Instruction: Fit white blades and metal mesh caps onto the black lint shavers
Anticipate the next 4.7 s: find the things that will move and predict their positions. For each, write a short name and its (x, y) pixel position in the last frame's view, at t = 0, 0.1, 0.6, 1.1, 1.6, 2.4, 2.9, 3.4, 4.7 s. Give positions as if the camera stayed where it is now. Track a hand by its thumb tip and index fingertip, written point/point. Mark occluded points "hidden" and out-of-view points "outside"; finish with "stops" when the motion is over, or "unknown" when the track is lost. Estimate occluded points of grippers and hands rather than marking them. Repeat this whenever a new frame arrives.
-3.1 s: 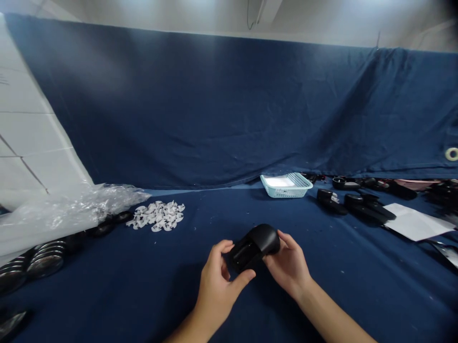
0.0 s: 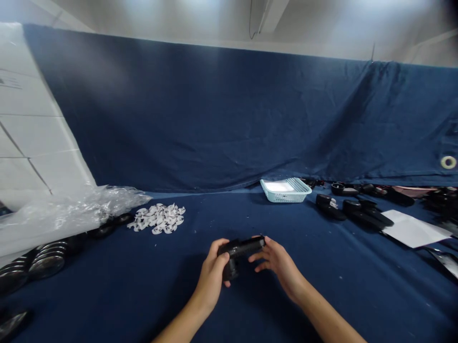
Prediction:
black lint shaver with metal mesh cap: (241, 252) (241, 252) (244, 254) (243, 256) (243, 255) (233, 249) (238, 261) (246, 286) (247, 287)
left hand: (228, 252)/(230, 243) (229, 255)/(230, 245) (235, 264)/(233, 252) (234, 265)/(233, 253) (234, 264)/(233, 252) (217, 238)/(217, 242) (237, 255)/(222, 236) (250, 278)/(233, 244) (243, 270)/(232, 241)
right hand: (267, 237)/(253, 239) (267, 237)/(253, 238) (270, 236)/(254, 235) (269, 237)/(254, 236) (269, 237)/(254, 235) (256, 244)/(249, 252) (247, 256)/(240, 257) (249, 254)/(229, 291) (249, 254)/(230, 294)

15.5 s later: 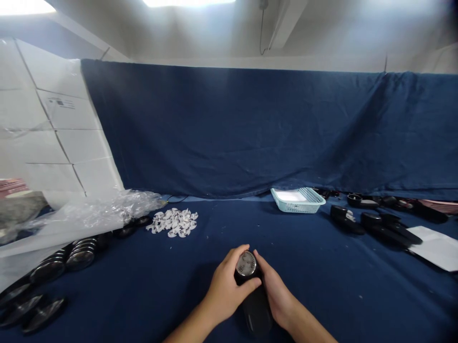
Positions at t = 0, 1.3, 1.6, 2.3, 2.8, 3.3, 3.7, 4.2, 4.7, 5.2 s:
black lint shaver with metal mesh cap: (253, 294) (256, 293) (258, 288) (256, 268) (259, 280) (264, 293) (263, 296) (262, 299) (262, 295) (265, 293)
left hand: (257, 282)/(250, 247) (251, 280)/(248, 245) (253, 273)/(243, 242) (243, 258)/(238, 239) (243, 260)/(242, 242) (249, 268)/(242, 251) (247, 268)/(241, 255) (245, 269)/(241, 257) (248, 268)/(243, 256) (255, 277)/(247, 249)
right hand: (254, 251)/(239, 260) (255, 251)/(240, 259) (255, 249)/(239, 261) (258, 253)/(252, 247) (258, 252)/(242, 260) (255, 255)/(240, 275) (252, 258)/(237, 278) (251, 261)/(236, 279) (253, 258)/(239, 284) (258, 255)/(238, 270)

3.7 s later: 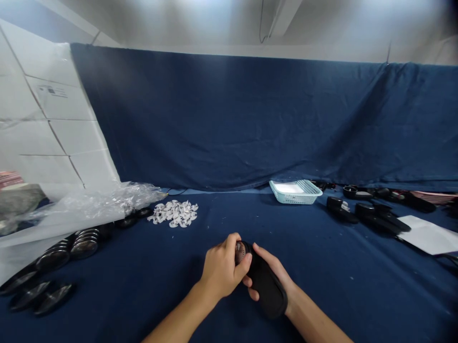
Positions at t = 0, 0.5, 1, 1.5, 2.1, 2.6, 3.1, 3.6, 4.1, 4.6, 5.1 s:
black lint shaver with metal mesh cap: (263, 278) (261, 280) (262, 277) (264, 275) (268, 266) (264, 263) (261, 265) (258, 266) (256, 270) stops
left hand: (247, 253)/(241, 242) (245, 254)/(241, 243) (248, 253)/(243, 243) (255, 261)/(247, 236) (247, 245)/(245, 230) (242, 244)/(239, 236) (242, 247)/(242, 238) (242, 251)/(245, 241) stops
right hand: (252, 245)/(238, 263) (251, 247)/(236, 264) (253, 244)/(239, 268) (257, 242)/(239, 256) (263, 238)/(247, 248) (263, 236)/(244, 246) (262, 237)/(246, 253) (259, 237)/(243, 252) (255, 240)/(242, 255) (255, 239)/(242, 256) (257, 240)/(244, 249)

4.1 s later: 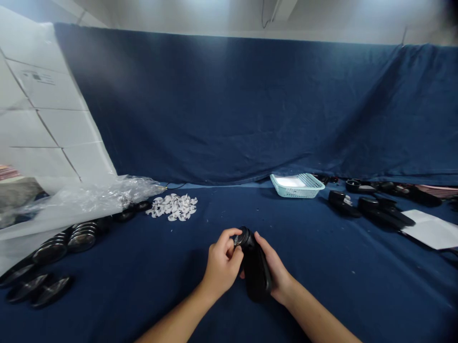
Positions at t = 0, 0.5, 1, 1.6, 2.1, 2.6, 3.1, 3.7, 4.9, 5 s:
right hand: (254, 234)/(240, 250) (254, 233)/(241, 250) (256, 235)/(242, 244) (256, 235)/(245, 239) (256, 235)/(243, 240) (256, 234)/(244, 242) (256, 234)/(244, 243) stops

